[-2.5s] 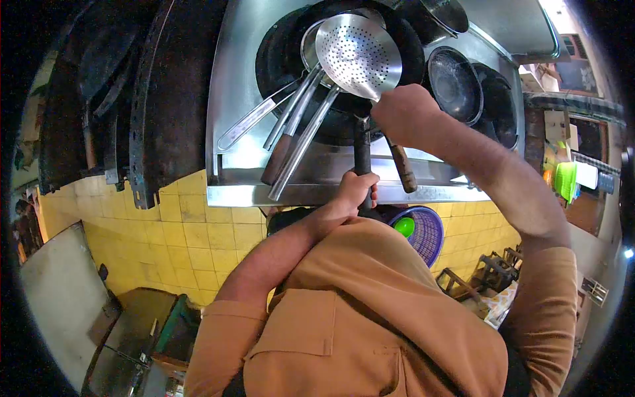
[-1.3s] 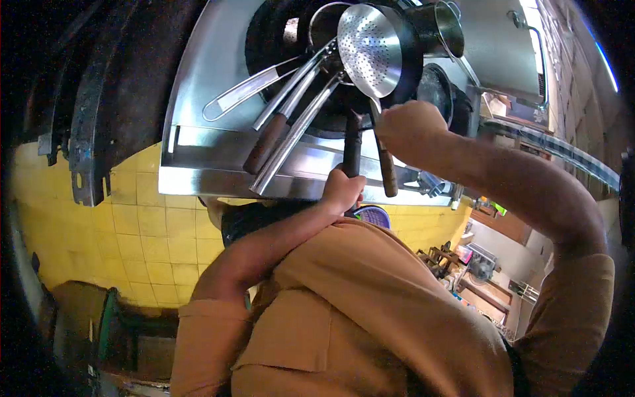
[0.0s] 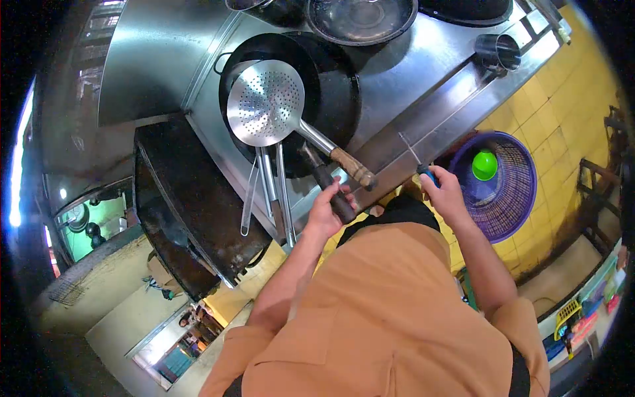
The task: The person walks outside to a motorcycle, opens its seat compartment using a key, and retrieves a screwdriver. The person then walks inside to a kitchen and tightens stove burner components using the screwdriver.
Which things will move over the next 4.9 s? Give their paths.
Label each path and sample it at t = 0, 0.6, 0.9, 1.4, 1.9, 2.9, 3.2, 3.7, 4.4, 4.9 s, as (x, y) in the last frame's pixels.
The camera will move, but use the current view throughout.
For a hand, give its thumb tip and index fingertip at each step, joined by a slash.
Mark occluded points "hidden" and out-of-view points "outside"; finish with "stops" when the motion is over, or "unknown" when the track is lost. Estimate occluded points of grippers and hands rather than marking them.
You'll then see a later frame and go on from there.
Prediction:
blue-handled screwdriver: (421, 165) (408, 157) (398, 151) (400, 147) (401, 145) (339, 169) (203, 294) (188, 299) (175, 285) (176, 281)
black wok holding a skimmer and ladles: (270, 99) (269, 96) (262, 96) (256, 94) (255, 94) (240, 141) stops
left hand: (337, 183)/(340, 179) (331, 180)/(338, 179) (337, 188)/(338, 187) (349, 191)/(343, 186) (347, 191)/(342, 186) (276, 296)/(290, 292) (245, 326)/(248, 325) (214, 290)/(214, 285) (244, 292)/(246, 291) (252, 296)/(255, 296)
right hand: (423, 178)/(424, 177) (410, 166)/(413, 161) (402, 160)/(404, 151) (406, 156)/(407, 146) (406, 153)/(410, 145) (341, 181)/(345, 179) (211, 301)/(201, 295) (188, 301)/(181, 297) (176, 288)/(169, 285) (176, 284)/(170, 281)

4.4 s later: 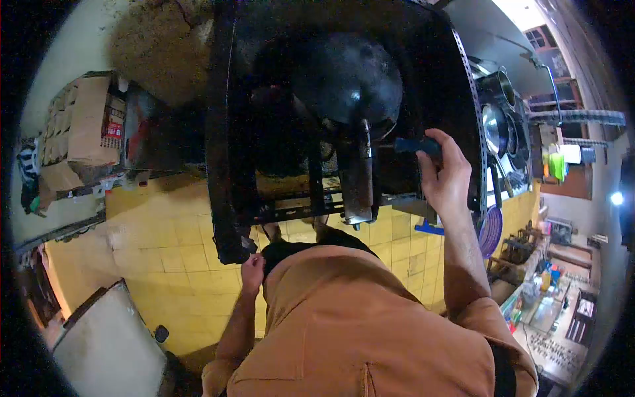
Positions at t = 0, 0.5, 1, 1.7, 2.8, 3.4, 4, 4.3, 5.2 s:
blue-handled screwdriver: (407, 145) (401, 139) (403, 140) (394, 141) (374, 143) stops
left hand: (262, 257)/(262, 257) (249, 271)/(251, 273) (251, 261)/(254, 265) (336, 223)/(332, 211) (377, 173)/(371, 172) stops
right hand: (425, 153)/(431, 134) (419, 148)/(424, 129) (418, 149)/(423, 130) (406, 142)/(425, 128) (398, 148)/(398, 126) (400, 148)/(401, 129) (404, 152)/(395, 138) (400, 152)/(391, 137) (402, 154)/(389, 136)

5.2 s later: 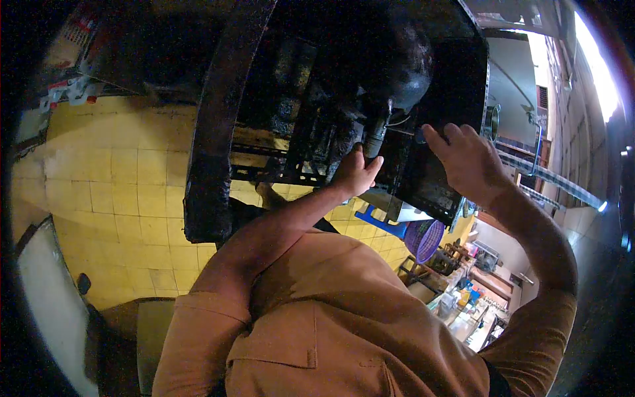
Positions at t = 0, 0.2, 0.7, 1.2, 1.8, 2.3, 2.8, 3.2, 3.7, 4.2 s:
blue-handled screwdriver: (420, 136) (420, 140) (414, 139) (419, 143) (421, 136) (417, 136) (417, 134) (416, 138) (402, 130) (418, 136)
left hand: (381, 160)/(371, 158) (381, 161)/(371, 158) (382, 160)/(371, 156) (381, 160)/(371, 155) (379, 160)/(365, 141) (378, 160)/(364, 141) (379, 160)/(366, 144) (379, 160)/(366, 150) (378, 160)/(363, 139) (377, 159)/(365, 145)
right hand: (442, 158)/(436, 134) (435, 156)/(428, 139) (437, 156)/(433, 143) (440, 154)/(425, 136) (431, 131)/(428, 126) (430, 144)/(428, 137) (434, 158)/(416, 135) (424, 144)/(416, 122) (427, 154)/(416, 133) (429, 138)/(420, 128)

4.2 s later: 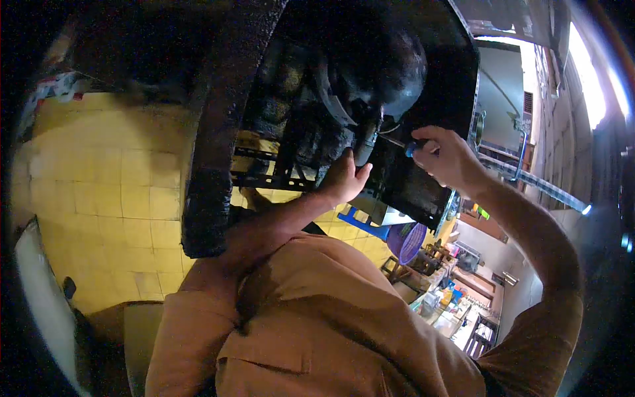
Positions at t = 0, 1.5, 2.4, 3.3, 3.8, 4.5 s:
right hand: (422, 151)/(413, 140) (427, 170)/(422, 154) (426, 168)/(415, 156) (433, 166)/(428, 141) (437, 172)/(427, 152) (422, 157)/(416, 142)

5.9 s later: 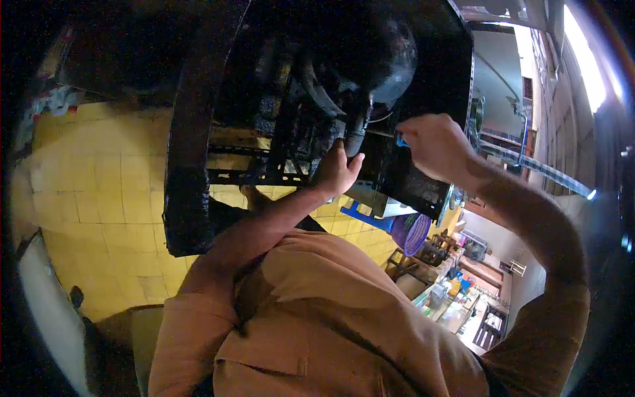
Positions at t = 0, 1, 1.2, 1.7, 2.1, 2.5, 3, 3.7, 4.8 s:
blue-handled screwdriver: (400, 139) (393, 135) (388, 136) (413, 145) (365, 262) (347, 282) (336, 287) (350, 312) (401, 325)
dark wok with wooden handle: (369, 58) (369, 58) (370, 60) (369, 54) (356, 46) (353, 38) (350, 39) (350, 39) hidden
left hand: (361, 157)/(348, 148) (359, 156)/(348, 144) (362, 158)/(348, 149) (360, 157)/(349, 153) (362, 155)/(356, 158) (363, 158)/(357, 156) (329, 257)/(320, 254) (364, 282)/(351, 291) (415, 263)/(414, 261)
right hand: (414, 143)/(407, 128) (414, 153)/(411, 136) (410, 156)/(407, 138) (423, 156)/(423, 150) (368, 266)/(365, 269) (348, 284)/(346, 285) (337, 290)/(333, 290) (351, 314)/(348, 313) (403, 326)/(402, 324)

